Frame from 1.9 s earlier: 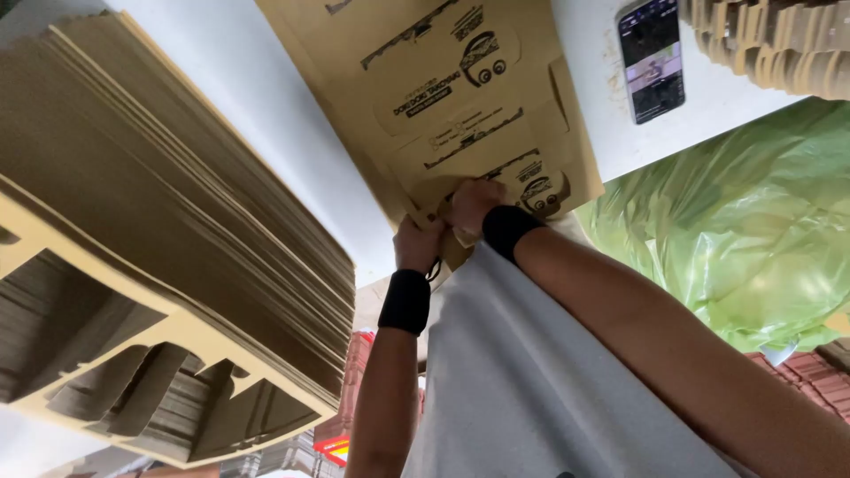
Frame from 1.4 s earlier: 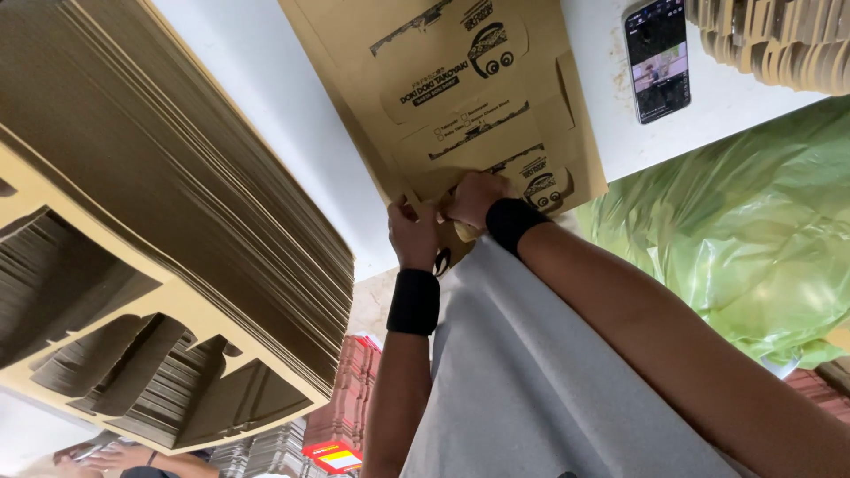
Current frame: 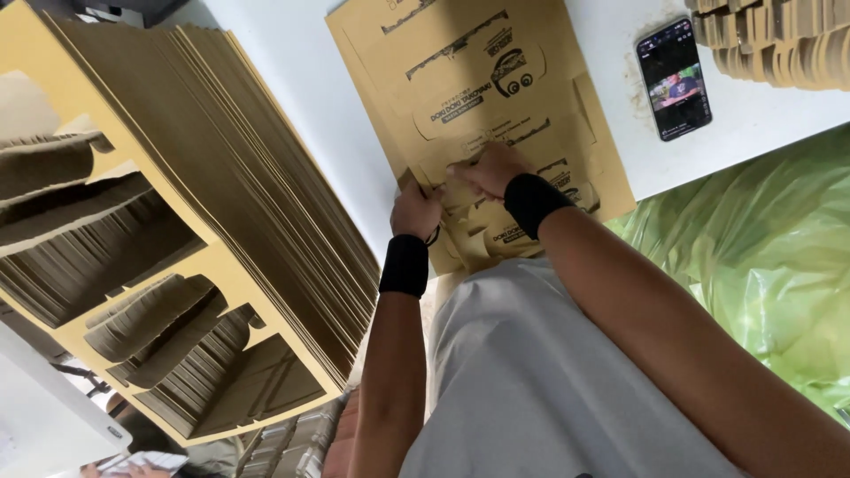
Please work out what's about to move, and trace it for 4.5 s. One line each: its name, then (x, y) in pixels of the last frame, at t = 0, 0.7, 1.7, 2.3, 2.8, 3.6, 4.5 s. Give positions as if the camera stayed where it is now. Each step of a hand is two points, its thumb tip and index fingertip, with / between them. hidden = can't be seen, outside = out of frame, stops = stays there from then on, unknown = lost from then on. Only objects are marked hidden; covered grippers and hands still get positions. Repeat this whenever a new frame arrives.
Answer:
left hand: (444, 184)/(431, 189) (434, 188)/(425, 201) (422, 106)/(412, 104) (445, 183)/(465, 174) (419, 120)/(410, 122) (447, 203)/(431, 203) (446, 204)/(427, 202)
right hand: (451, 170)/(477, 185) (453, 168)/(470, 186) (440, 152)/(467, 185) (477, 175)/(487, 188) (446, 158)/(470, 178) (461, 160)/(477, 184) (478, 215)/(488, 229)

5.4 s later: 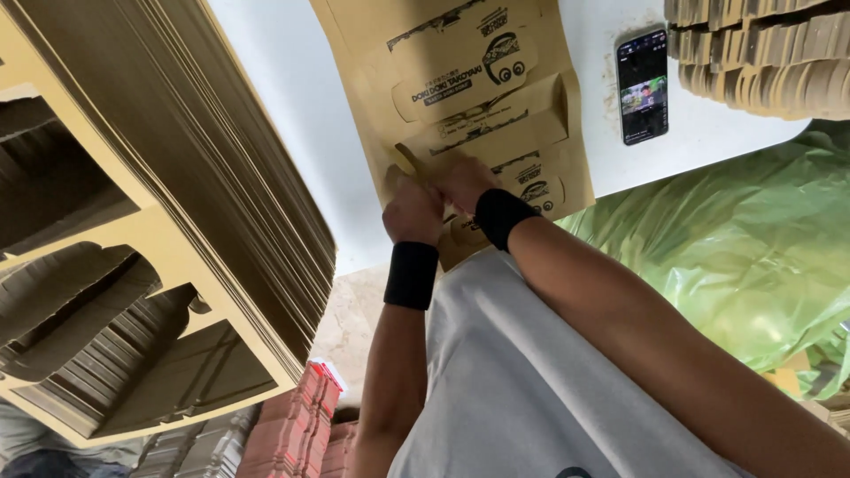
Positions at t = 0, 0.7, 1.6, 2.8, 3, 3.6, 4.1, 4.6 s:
stack of printed die-cut cardboard sheets: (454, 90) (463, 90) (457, 89) (461, 81) (460, 84) (484, 88) (479, 88) (470, 82)
left hand: (430, 185)/(418, 193) (427, 189)/(414, 199) (437, 209)/(415, 213) (448, 211)/(429, 207) (471, 224)/(426, 209) (497, 227)/(461, 201) (477, 209)/(424, 170) (542, 138)/(483, 88)
right hand: (433, 194)/(446, 205) (434, 220)/(461, 227) (439, 211)/(465, 227) (436, 202)/(460, 214) (436, 211)/(457, 214) (594, 141)/(600, 162) (554, 164)/(560, 171) (536, 176)/(545, 177)

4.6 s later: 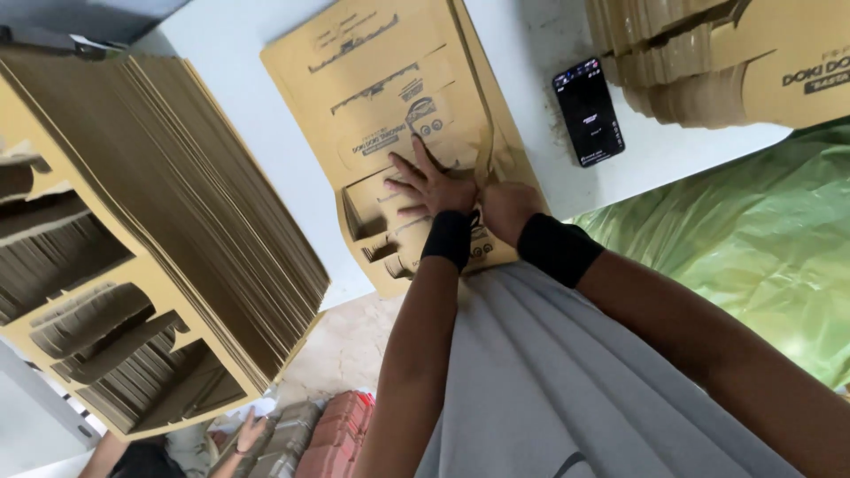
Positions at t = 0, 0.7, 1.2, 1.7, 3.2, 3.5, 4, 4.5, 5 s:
stack of printed die-cut cardboard sheets: (405, 135) (394, 140) (387, 140) (402, 147) (397, 142) stops
left hand: (475, 176)/(409, 140) (490, 201)/(431, 151) (487, 231)/(444, 161) (483, 228)/(444, 159) (473, 217)/(441, 156) (485, 204)/(418, 148) (478, 205)/(420, 148) (479, 192)/(421, 150) (473, 198)/(419, 146)
right hand: (486, 208)/(496, 209) (504, 196)/(514, 191) (491, 214)/(506, 224) (470, 208)/(489, 220) (484, 180)/(508, 194) (477, 191)/(502, 206) (470, 185)/(497, 196) (476, 181)/(493, 197) (483, 176)/(498, 192)

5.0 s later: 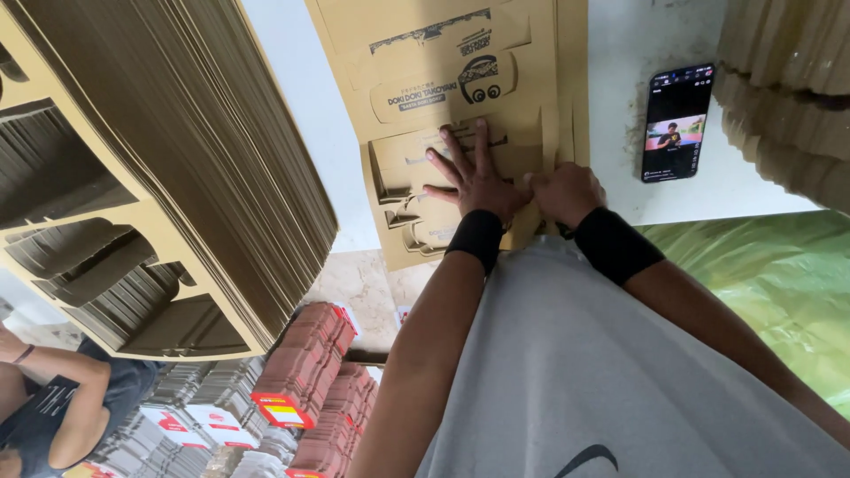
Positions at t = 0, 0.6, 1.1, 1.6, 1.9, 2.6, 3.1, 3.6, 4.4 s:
left hand: (522, 193)/(478, 119) (519, 180)/(475, 125) (516, 193)/(477, 124) (526, 191)/(479, 122) (523, 193)/(480, 122) (512, 194)/(480, 123) (489, 171)/(442, 124) (529, 106)/(452, 67) (518, 118)/(448, 70)
right hand: (539, 170)/(549, 191) (519, 172)/(538, 197) (546, 169)/(539, 192) (547, 152)/(535, 182) (564, 153)/(558, 183) (556, 144)/(563, 164) (523, 82)/(548, 79) (521, 75)/(536, 107) (516, 73)/(539, 113)

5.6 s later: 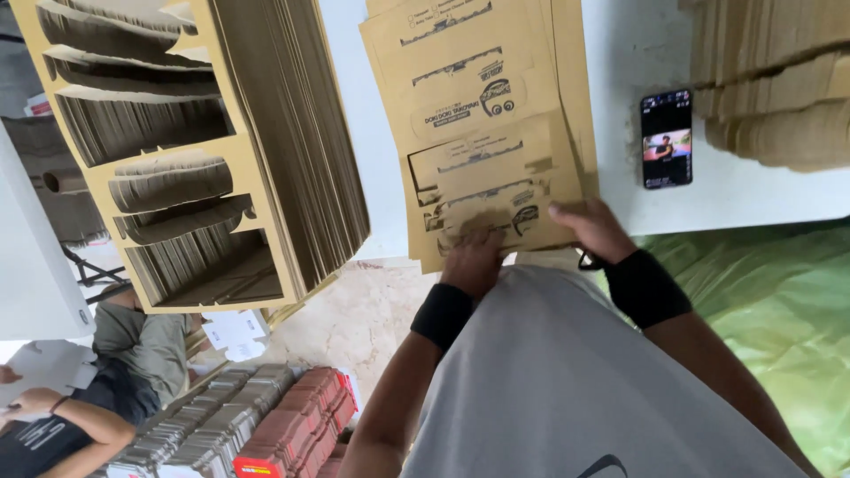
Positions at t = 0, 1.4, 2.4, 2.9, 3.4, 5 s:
bunch of printed cardboard box blanks: hidden (512, 211) (622, 316) outside outside outside
left hand: (501, 256)/(501, 234) (489, 227)/(488, 202) (480, 186)/(468, 192) (492, 264)/(476, 266) (494, 261)/(495, 248) (489, 265)/(489, 254)
right hand: (540, 210)/(542, 217) (518, 218)/(512, 230) (647, 344)/(663, 341) outside outside unknown

